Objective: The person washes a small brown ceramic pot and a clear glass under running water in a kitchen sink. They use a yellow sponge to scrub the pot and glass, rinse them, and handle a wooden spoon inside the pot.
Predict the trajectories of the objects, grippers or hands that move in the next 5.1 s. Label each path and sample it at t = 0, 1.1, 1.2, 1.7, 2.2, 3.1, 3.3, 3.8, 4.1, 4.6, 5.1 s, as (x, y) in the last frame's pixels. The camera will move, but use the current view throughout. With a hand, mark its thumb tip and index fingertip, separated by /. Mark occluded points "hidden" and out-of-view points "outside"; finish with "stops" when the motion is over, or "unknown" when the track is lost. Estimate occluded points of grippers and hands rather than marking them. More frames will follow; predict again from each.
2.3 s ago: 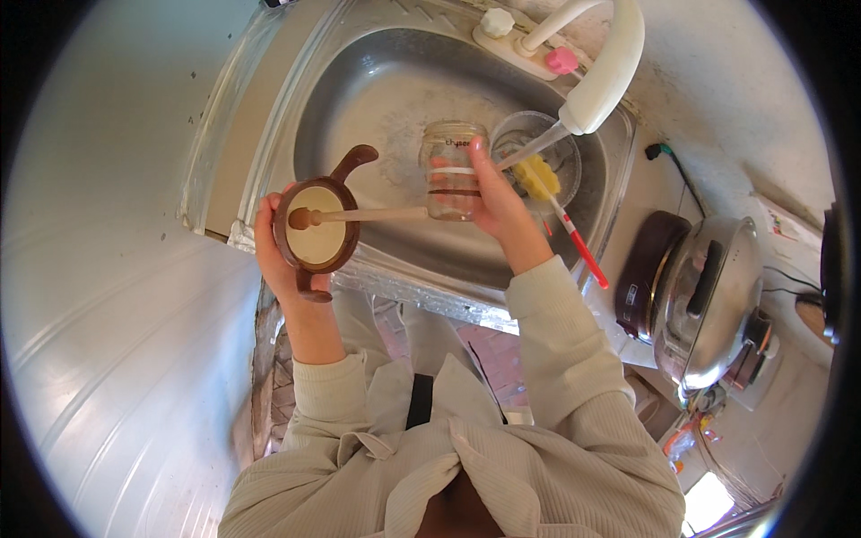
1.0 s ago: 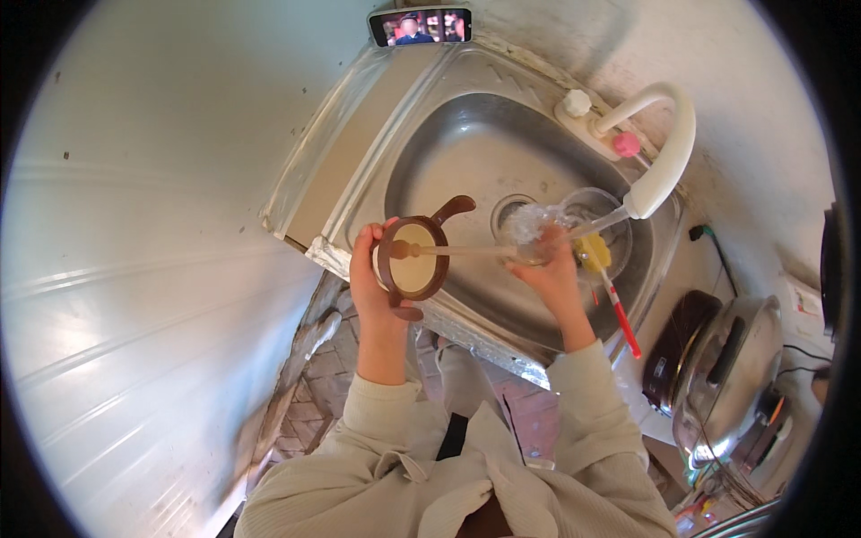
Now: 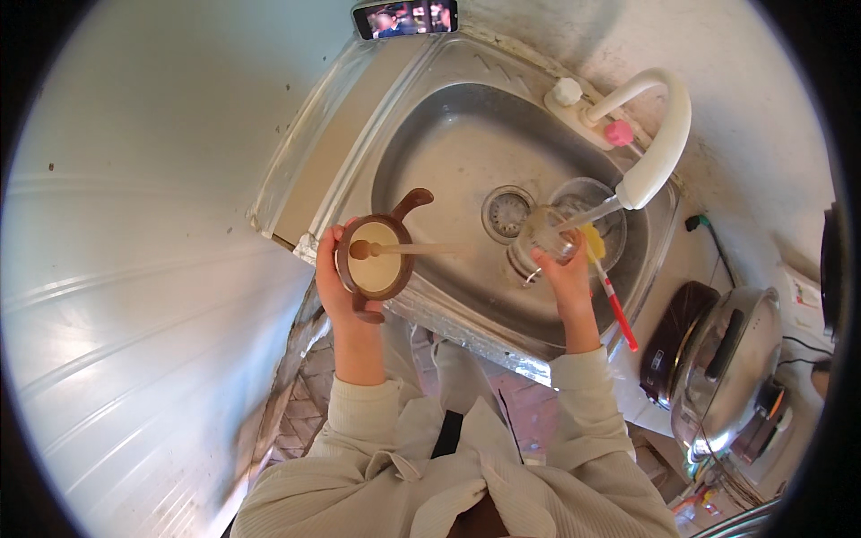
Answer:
clear glass baby bottle: (540, 242) (539, 242) (527, 238) (542, 230) (529, 223) (519, 206) (520, 219) (533, 230) (515, 193) (532, 256) (548, 281)
cream bottle lid with brown handles and straw: (374, 257) (377, 252) (380, 250) (386, 245) (378, 248) (379, 245) (377, 245) (382, 247) (394, 250) (383, 253) (375, 246)
left hand: (327, 234)/(340, 238) (329, 228)/(344, 232) (331, 226)/(346, 230) (337, 220)/(352, 226) (330, 224)/(349, 222) (331, 220)/(351, 215) (328, 222)/(349, 211) (336, 222)/(354, 216) (344, 223)/(358, 229) (332, 229)/(348, 223) (323, 223)/(337, 225)
right hand: (523, 258)/(555, 224) (521, 261)/(555, 221) (516, 256)/(551, 217) (523, 257)/(565, 212) (511, 252)/(555, 202) (503, 234)/(543, 188) (512, 235)/(535, 200) (564, 215)/(522, 212) (549, 177)/(501, 188) (515, 255)/(535, 223) (536, 279)/(553, 252)

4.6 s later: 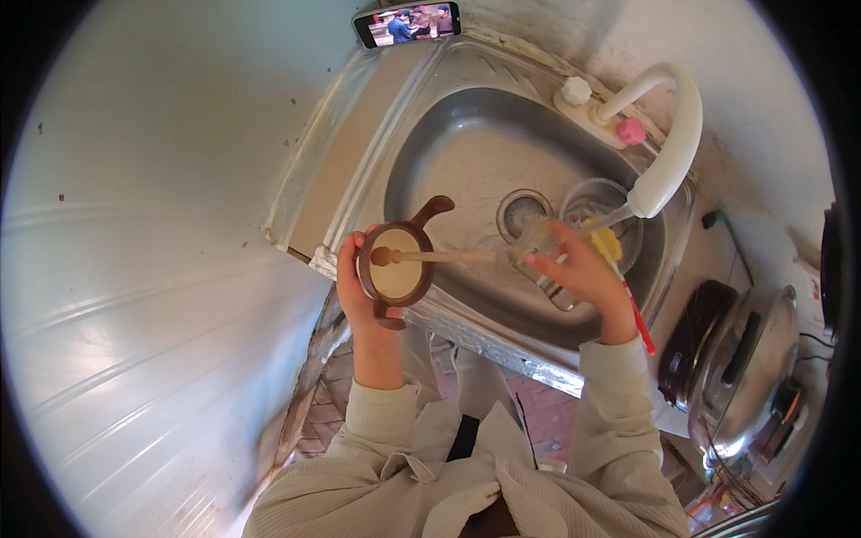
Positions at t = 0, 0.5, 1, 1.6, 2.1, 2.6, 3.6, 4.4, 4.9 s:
clear glass baby bottle: (546, 261) (563, 286) (550, 295) (530, 308) (556, 233) (548, 201) (547, 208) (526, 248) (536, 247)
cream bottle lid with brown handles and straw: (396, 264) (387, 257) (360, 250) (332, 244) (372, 258) (354, 263) (363, 267) (373, 266) (375, 265)
left hand: (344, 241)/(360, 234) (335, 235)/(349, 236) (310, 195)/(330, 173) (284, 250)/(303, 222) (329, 248)/(350, 229) (314, 258)/(333, 239) (321, 256)/(342, 239) (330, 256)/(351, 239) (331, 256)/(353, 237)
right hand: (529, 261)/(550, 227) (551, 286)/(568, 256) (486, 339)/(495, 299) (507, 339)/(514, 272) (529, 255)/(580, 213) (517, 227)/(580, 193) (524, 230)/(581, 192) (530, 262)/(554, 212) (528, 266)/(555, 209)

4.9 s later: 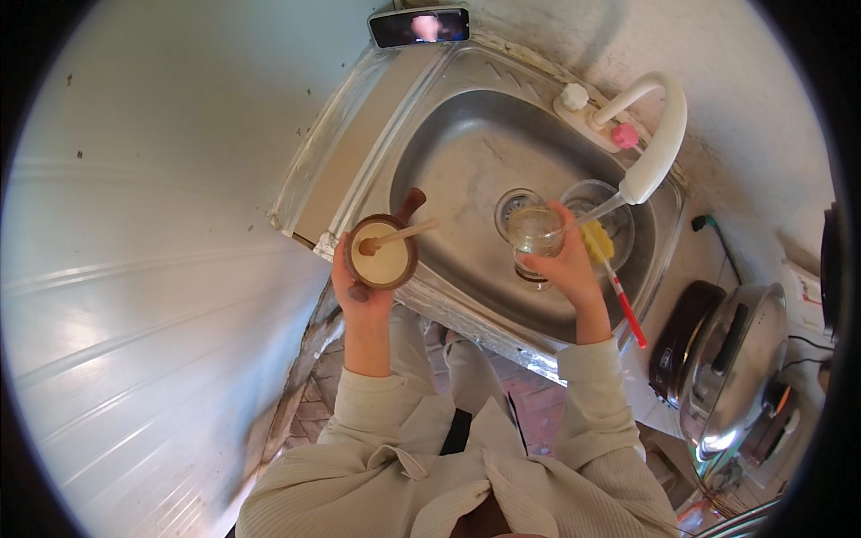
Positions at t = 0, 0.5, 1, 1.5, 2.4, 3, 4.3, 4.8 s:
clear glass baby bottle: (534, 242) (549, 230) (556, 210) (547, 205) (526, 221) (555, 213) (614, 260) (601, 262)
cream bottle lid with brown handles and straw: (381, 252) (388, 249) (394, 247) (394, 246) (390, 251) (467, 236) (582, 229) (557, 232)
right hand: (526, 259)/(552, 207) (534, 248)/(569, 204) (540, 233)/(585, 192) (530, 233)/(576, 189) (554, 201)/(534, 200) (546, 212)/(576, 181) (640, 261)/(608, 247) (632, 250)/(601, 236)

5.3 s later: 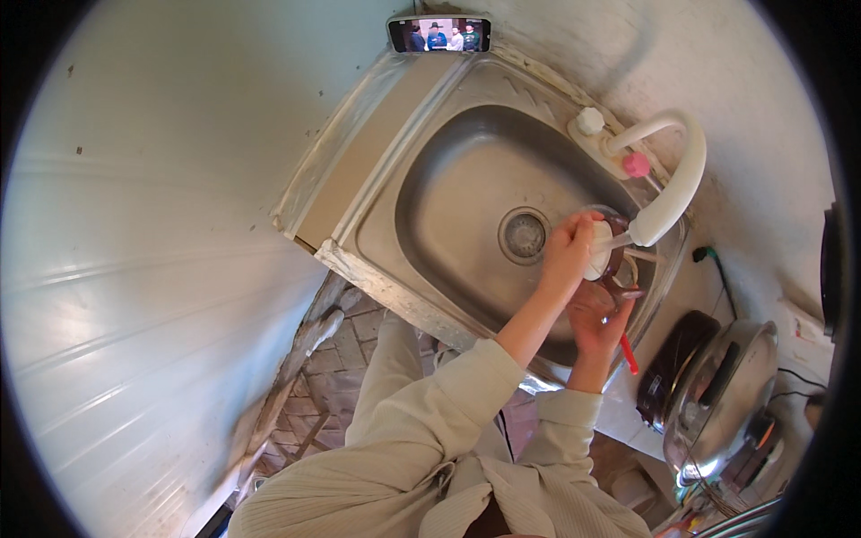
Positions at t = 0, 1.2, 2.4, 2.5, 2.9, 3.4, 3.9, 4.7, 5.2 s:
clear glass baby bottle: (609, 286) (555, 247) (557, 258) stops
cream bottle lid with brown handles and straw: (603, 250) (474, 224) (476, 250) (477, 248) (482, 246) (483, 245) (472, 245) (477, 247) (481, 245)
left hand: (587, 216)/(598, 220) (440, 207)/(458, 195) (447, 212)/(471, 214) (449, 212)/(473, 214) (456, 210)/(479, 210) (457, 208)/(478, 209) (446, 208)/(467, 207) (454, 208)/(474, 207) (457, 206)/(477, 208)
right hand: (631, 292)/(604, 272) (533, 269)/(579, 230) (531, 280)/(582, 242) stops

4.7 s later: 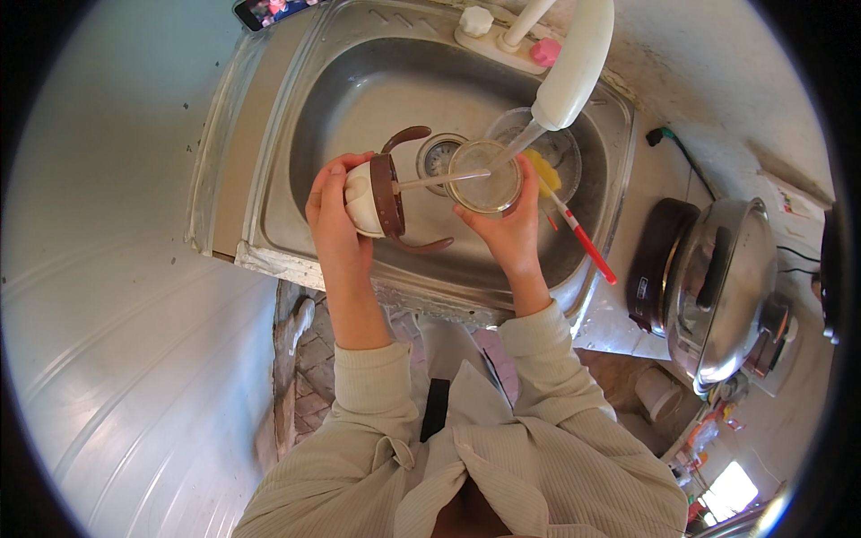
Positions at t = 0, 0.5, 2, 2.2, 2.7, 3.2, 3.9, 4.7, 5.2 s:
clear glass baby bottle: (483, 178) (484, 178) (425, 208) (425, 207) (426, 204) (390, 222) (404, 233) (372, 228) (425, 236)
cream bottle lid with brown handles and straw: (377, 196) (380, 193) (386, 179) (402, 184) (376, 197) (338, 220) (365, 228) (408, 206) (440, 235)
left hand: (336, 165)/(359, 156) (337, 162)/(362, 155) (411, 179)/(392, 150) (431, 182)/(409, 157) (402, 236)/(406, 169) (341, 258)/(337, 174) (374, 271)/(363, 162) (341, 210)/(383, 183) (399, 195)/(449, 194)
right hand: (457, 210)/(511, 152) (457, 209)/(510, 153) (388, 232)/(423, 157) (391, 233)/(421, 160) (393, 233)/(419, 152) (369, 252)/(375, 167) (373, 268)/(386, 175) (420, 278)/(434, 146) (467, 304)/(418, 211)

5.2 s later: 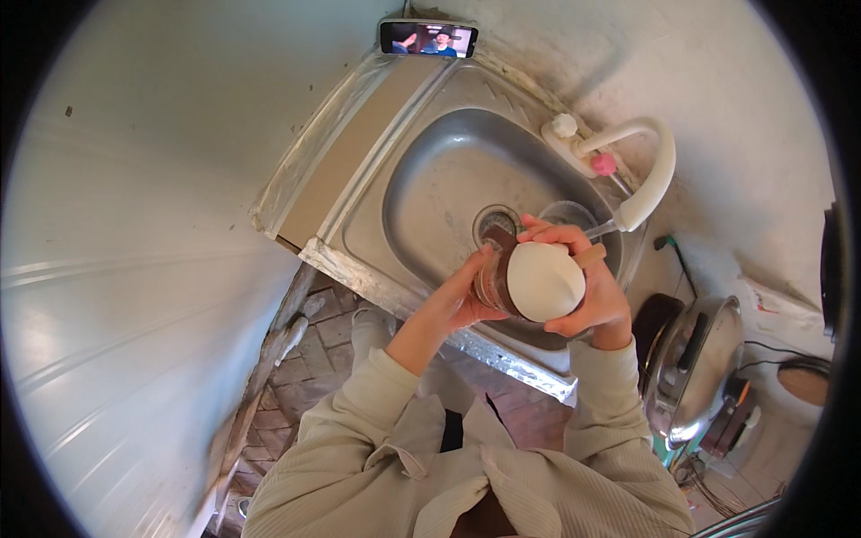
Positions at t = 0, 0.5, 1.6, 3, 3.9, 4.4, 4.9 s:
clear glass baby bottle: (490, 282) (481, 264) (514, 271) (493, 277) (491, 303) (473, 247) (471, 259)
cream bottle lid with brown handles and straw: (541, 280) (540, 261) (565, 270) (553, 266) (538, 324) (528, 229) (521, 244)
left hand: (483, 244)/(513, 255) (465, 232)/(490, 241) (494, 245)/(514, 245) (462, 248)/(486, 254) (500, 255)/(525, 279) (445, 234)/(464, 218) (440, 242)/(464, 239)
right hand: (547, 331)/(529, 259) (522, 309)/(553, 239) (543, 294)/(595, 253) (535, 313)/(568, 224) (557, 344)/(539, 282) (506, 253)/(558, 207) (512, 241)/(535, 211)

